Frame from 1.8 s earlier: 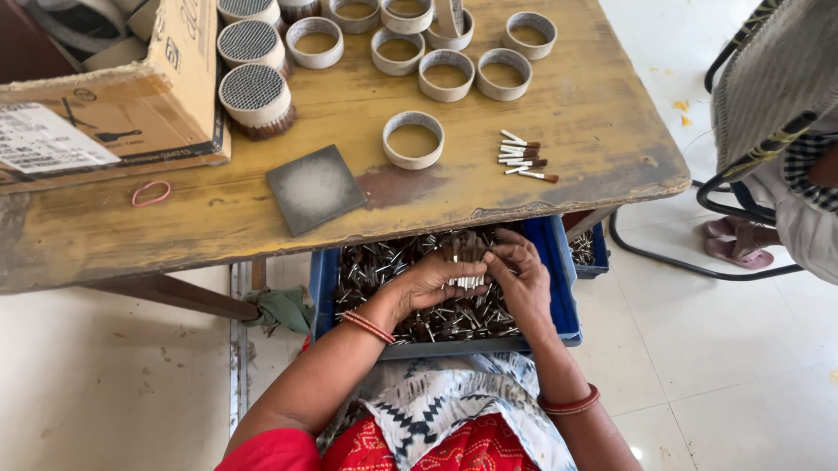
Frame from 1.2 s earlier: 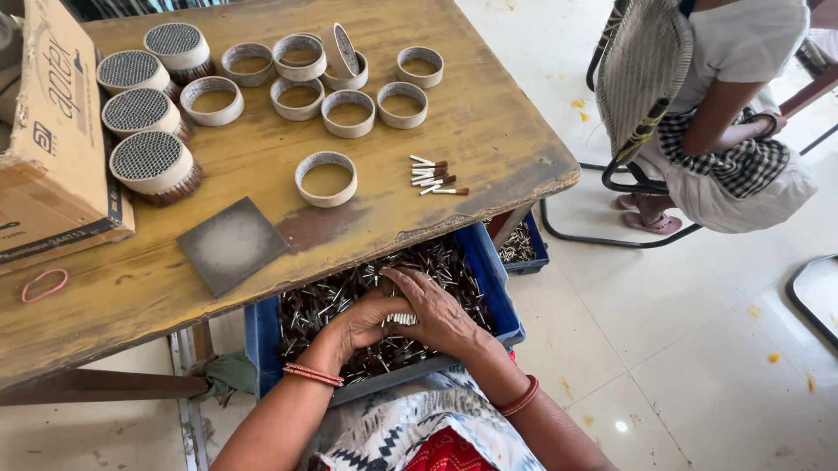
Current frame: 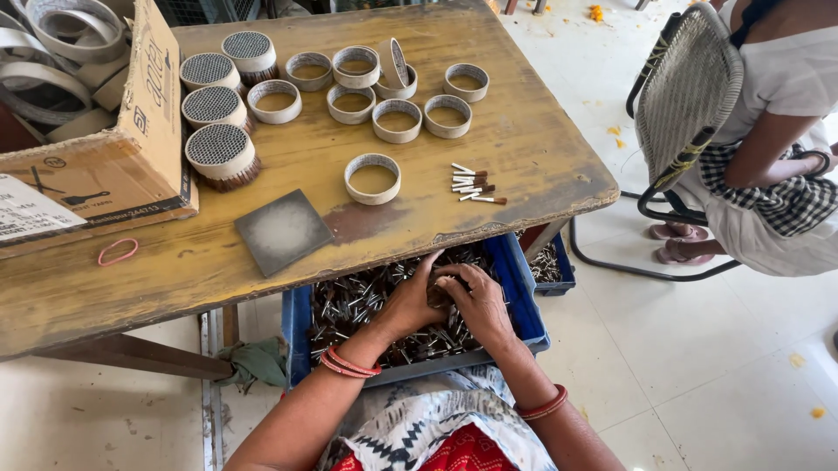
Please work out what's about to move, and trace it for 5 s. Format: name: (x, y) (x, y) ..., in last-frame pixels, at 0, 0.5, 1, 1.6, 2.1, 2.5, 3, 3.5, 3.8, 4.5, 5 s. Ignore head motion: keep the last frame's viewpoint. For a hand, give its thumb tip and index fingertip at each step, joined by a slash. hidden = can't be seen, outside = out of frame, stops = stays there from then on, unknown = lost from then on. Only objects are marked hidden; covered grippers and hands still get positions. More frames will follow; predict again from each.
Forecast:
bundle of small white-handled brushes: (441, 289) (447, 295) (445, 287) (427, 300) (430, 279) (442, 289) (443, 283) (435, 282) (446, 295) (429, 280) (444, 291)
left hand: (448, 310)/(437, 246) (451, 320)/(456, 250) (459, 317)/(451, 245) (446, 310)/(452, 292) (443, 298)/(439, 268) (447, 311)/(444, 256) (455, 303)/(452, 263) (449, 298)/(448, 272) (452, 310)/(450, 259) (440, 278)/(443, 271) (452, 306)/(448, 258)
right hand: (446, 277)/(443, 271) (448, 280)/(448, 275) (453, 270)/(448, 269) (415, 323)/(418, 263) (421, 317)/(426, 262) (454, 274)/(451, 270) (465, 267)/(465, 265) (447, 277)/(445, 264) (448, 275)/(447, 268) (453, 280)/(456, 271) (449, 280)/(449, 268)

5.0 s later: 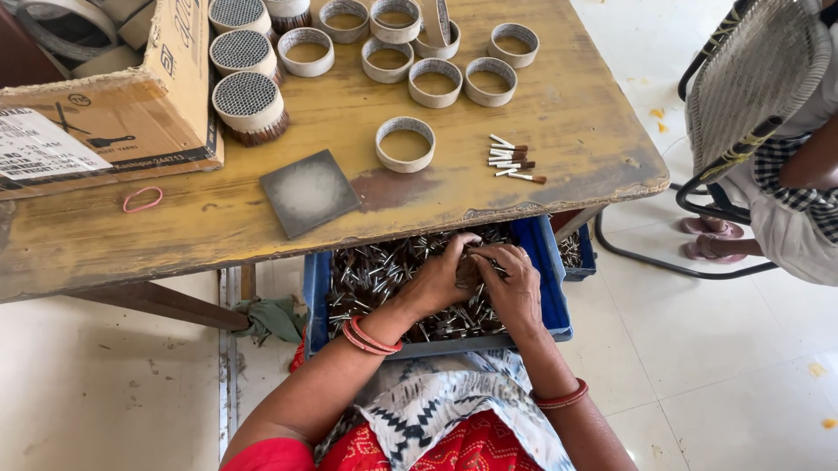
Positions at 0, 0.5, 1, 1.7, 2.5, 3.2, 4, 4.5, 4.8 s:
bundle of small white-handled brushes: (469, 271) (468, 279) (456, 259) (459, 269) (466, 262) (424, 129) (409, 165) stops
left hand: (474, 286)/(475, 237) (468, 294)/(471, 226) (472, 264)/(471, 247) (472, 282)/(478, 272) (468, 282)/(465, 227) (485, 321)/(493, 301) (480, 333)/(486, 327) (445, 261)/(440, 246) (470, 255)/(441, 212)
right hand: (476, 260)/(477, 248) (473, 264)/(470, 249) (504, 244)/(505, 237) (447, 298)/(459, 232) (441, 287)/(467, 238) (388, 102)/(398, 103) (370, 168)/(364, 117) (428, 250)/(431, 235) (455, 332)/(449, 328)

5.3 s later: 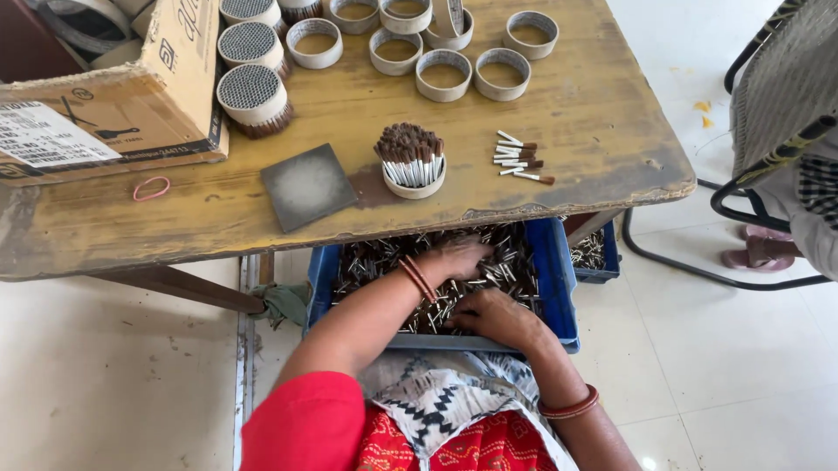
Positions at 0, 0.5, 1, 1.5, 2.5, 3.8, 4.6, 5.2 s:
left hand: (474, 275)/(487, 253) (436, 298)/(437, 269) (462, 277)/(465, 267) (460, 302)/(469, 274) (457, 258)/(465, 265) (456, 281)/(454, 260) (460, 255)/(465, 252) (453, 259)/(459, 254)
right hand: (451, 325)/(456, 321) (460, 270)/(468, 261) (466, 252)/(462, 241) (447, 280)/(447, 259) (463, 260)/(463, 248) (441, 279)/(436, 256) (457, 264)/(457, 255) (469, 262)/(456, 248)

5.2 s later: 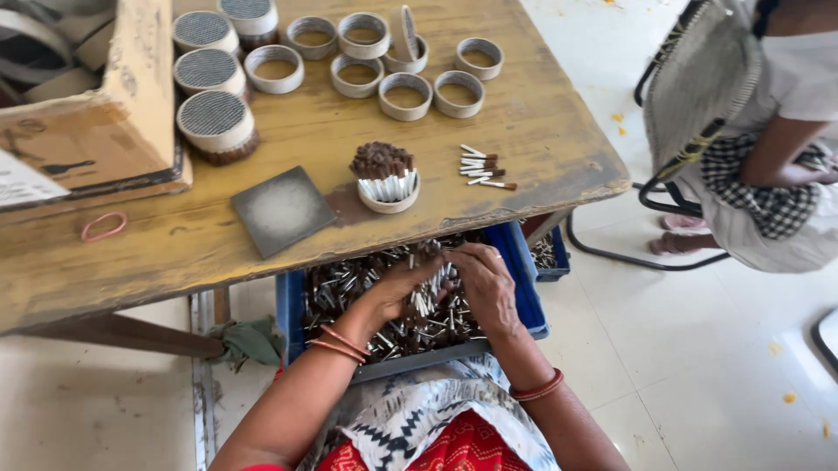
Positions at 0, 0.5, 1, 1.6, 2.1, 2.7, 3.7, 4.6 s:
left hand: (442, 265)/(446, 261) (446, 281)/(454, 270) (421, 246)/(427, 246) (449, 286)/(457, 265) (448, 274)/(445, 256) (447, 282)/(447, 270) (455, 271)/(462, 266) (442, 269)/(441, 258)
right hand: (462, 264)/(450, 252) (421, 309)/(432, 246) (437, 301)/(429, 280) (422, 301)/(435, 242) (461, 260)/(457, 250) (427, 290)/(435, 249) (461, 261)/(460, 258) (456, 267)/(450, 256)

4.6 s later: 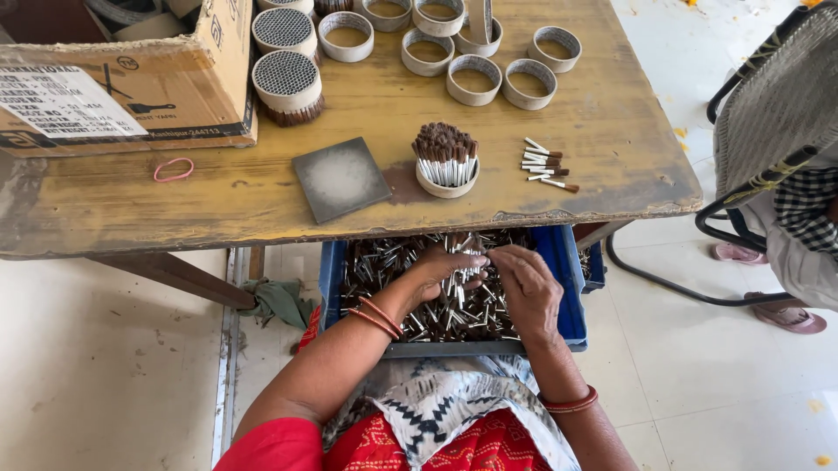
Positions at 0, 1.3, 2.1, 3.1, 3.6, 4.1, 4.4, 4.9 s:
left hand: (481, 261)/(481, 249) (479, 274)/(476, 252) (488, 260)/(481, 252) (478, 270)/(478, 249) (475, 260)/(478, 248) (480, 247)/(486, 242) (487, 281)/(495, 265) (474, 245)/(481, 245)
right hand: (500, 261)/(496, 249) (486, 269)/(478, 258) (489, 270)/(497, 258) (457, 290)/(458, 262) (488, 264)/(488, 252) (476, 269)/(484, 259) (458, 293)/(464, 242) (482, 286)/(466, 268)

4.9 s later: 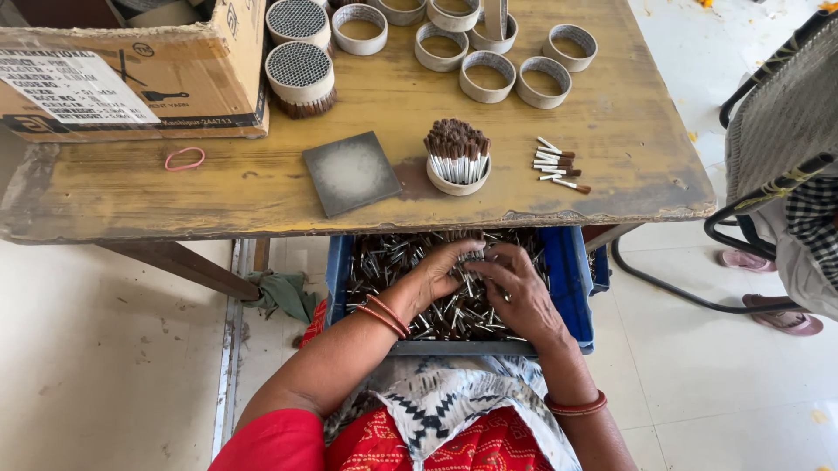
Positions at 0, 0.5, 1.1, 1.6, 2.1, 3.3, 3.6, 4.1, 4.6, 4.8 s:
left hand: (478, 243)/(485, 243) (484, 241)/(494, 247) (494, 260)/(498, 240) (493, 257)/(496, 247) (491, 269)/(498, 253) (496, 277)/(504, 252) (494, 281)/(503, 263) (483, 246)/(490, 248) (494, 254)/(504, 257) (499, 266)/(506, 256)
right hand: (486, 285)/(470, 266) (484, 278)/(477, 262) (503, 263)/(503, 236) (512, 255)/(514, 246) (489, 265)/(489, 248) (459, 297)/(482, 232) (464, 295)/(480, 237) (479, 285)/(474, 258) (513, 252)/(512, 247) (508, 252)/(507, 240)

